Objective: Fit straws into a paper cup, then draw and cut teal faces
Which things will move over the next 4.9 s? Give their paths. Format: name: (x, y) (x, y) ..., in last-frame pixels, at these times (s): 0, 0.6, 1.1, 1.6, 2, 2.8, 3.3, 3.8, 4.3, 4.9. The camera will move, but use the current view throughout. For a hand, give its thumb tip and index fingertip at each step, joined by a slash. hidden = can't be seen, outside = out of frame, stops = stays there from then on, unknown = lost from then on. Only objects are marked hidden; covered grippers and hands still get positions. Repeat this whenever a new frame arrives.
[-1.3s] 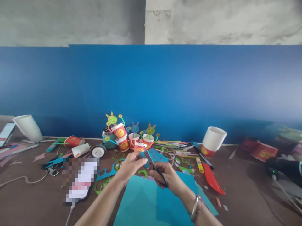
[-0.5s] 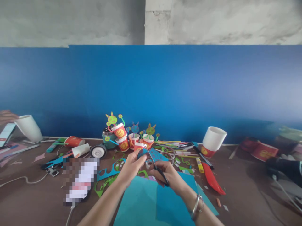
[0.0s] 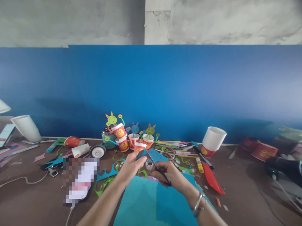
black-handled scissors: (157, 168) (157, 168) (161, 161) (162, 159) (156, 166) (156, 165) (156, 168) stops
small teal paper piece: (142, 154) (143, 156) (147, 163) (148, 156) (146, 154) (144, 153) (146, 151) stops
left hand: (149, 157)/(146, 162) (150, 159)/(148, 163) (155, 167)/(153, 165) (153, 159)/(152, 161) (150, 157)/(151, 160) (149, 155)/(148, 156) (147, 156)/(144, 159) stops
right hand: (149, 174)/(152, 175) (150, 175)/(153, 176) (152, 165)/(154, 166) (154, 163)/(155, 163) (147, 169)/(149, 170) (148, 167)/(150, 170) (147, 174)/(148, 173) (148, 176)/(149, 175) stops

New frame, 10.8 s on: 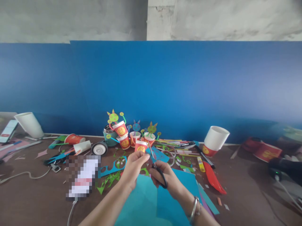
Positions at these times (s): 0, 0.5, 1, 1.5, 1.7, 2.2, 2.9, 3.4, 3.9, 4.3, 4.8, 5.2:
black-handled scissors: (155, 166) (155, 166) (156, 165) (156, 165) (156, 165) (156, 165) (159, 163) (161, 160) (154, 167) stops
left hand: (150, 154)/(145, 161) (150, 155)/(146, 163) (151, 156)/(144, 164) (152, 157)/(145, 164) (151, 156)/(144, 163) (149, 158)/(147, 158) (150, 161)/(146, 163) (149, 155)/(146, 159) stops
right hand: (147, 170)/(152, 174) (146, 170)/(151, 174) (146, 169)/(152, 175) (148, 169)/(153, 174) (148, 169)/(153, 174) (147, 169)/(152, 175) (152, 167)/(153, 169) (153, 162)/(152, 161) (145, 171)/(144, 170) (145, 170)/(145, 170) stops

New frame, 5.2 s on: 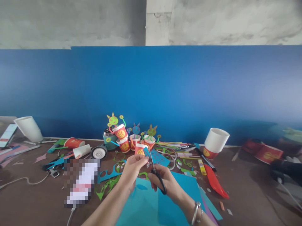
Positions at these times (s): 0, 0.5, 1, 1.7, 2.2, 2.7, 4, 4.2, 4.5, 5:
black-handled scissors: (154, 171) (155, 171) (155, 170) (156, 171) (155, 170) (155, 171) (154, 174) (157, 177) (159, 171) (171, 157)
small teal paper piece: (147, 153) (148, 154) (148, 155) (148, 156) (149, 157) (148, 160) (146, 165) (142, 175) (137, 191) (139, 196)
left hand: (149, 158)/(147, 163) (150, 158)/(146, 164) (151, 159)/(146, 164) (151, 161)/(146, 165) (149, 158)/(146, 162) (150, 161)/(146, 164) (144, 168)/(143, 167) (142, 174)/(141, 174) (137, 190)/(140, 191) (138, 177)/(142, 178)
right hand: (146, 175)/(146, 176) (146, 175)/(146, 177) (146, 174)/(147, 177) (146, 174)/(150, 179) (146, 176)/(149, 178) (146, 177)/(151, 180) (149, 181)/(153, 187) (151, 183)/(154, 186) (154, 176)/(154, 178) (164, 158)/(164, 161)

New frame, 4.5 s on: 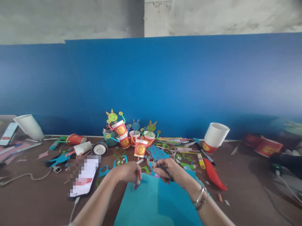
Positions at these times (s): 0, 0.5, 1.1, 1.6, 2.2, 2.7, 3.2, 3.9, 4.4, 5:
black-handled scissors: (159, 165) (170, 152) (168, 157) (182, 146) (182, 148) (159, 159) (159, 158) (161, 158) (164, 159) (164, 159)
teal paper with drawn face and circles: (158, 153) (158, 153) (158, 155) (162, 149) (150, 145) (148, 142) (148, 143) (150, 144) (151, 146) (153, 146)
left hand: (138, 184)/(140, 184) (138, 171)/(143, 172) (142, 168)/(148, 170) (149, 152)/(151, 159) (145, 150)/(141, 154) (148, 150)/(144, 153) (150, 152)/(146, 154) (151, 152)/(147, 154) (150, 154)/(148, 153) (147, 151)/(147, 153)
right hand: (153, 170)/(154, 172) (163, 153)/(164, 156) (166, 160)/(166, 157) (177, 152)/(176, 144) (170, 151)/(172, 145) (152, 165)/(154, 165) (152, 161)/(154, 165) (153, 162)/(156, 167) (157, 163)/(158, 168) (157, 164)/(159, 169)

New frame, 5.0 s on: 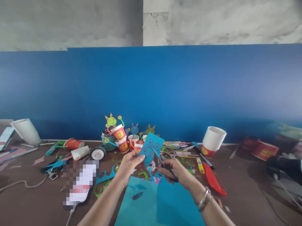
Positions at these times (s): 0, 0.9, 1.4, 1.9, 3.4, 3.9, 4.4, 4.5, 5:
black-handled scissors: (163, 164) (164, 171) (167, 177) (163, 162) (155, 167) stops
teal paper with drawn face and circles: (151, 150) (153, 163) (153, 170) (149, 166) (144, 156) (143, 156) (142, 158) stops
left hand: (146, 156)/(146, 157) (148, 165)/(144, 170) (148, 172)/(144, 175) (149, 162)/(149, 164) (147, 154)/(147, 155) (147, 155)/(147, 154) (148, 156)/(147, 161) (148, 156)/(147, 161) (146, 156)/(147, 159)
right hand: (156, 168)/(158, 174) (159, 178)/(160, 180) (164, 186)/(167, 188) (157, 166)/(160, 171) (147, 169)/(151, 175) (147, 168)/(151, 175) (145, 173)/(150, 176) stops

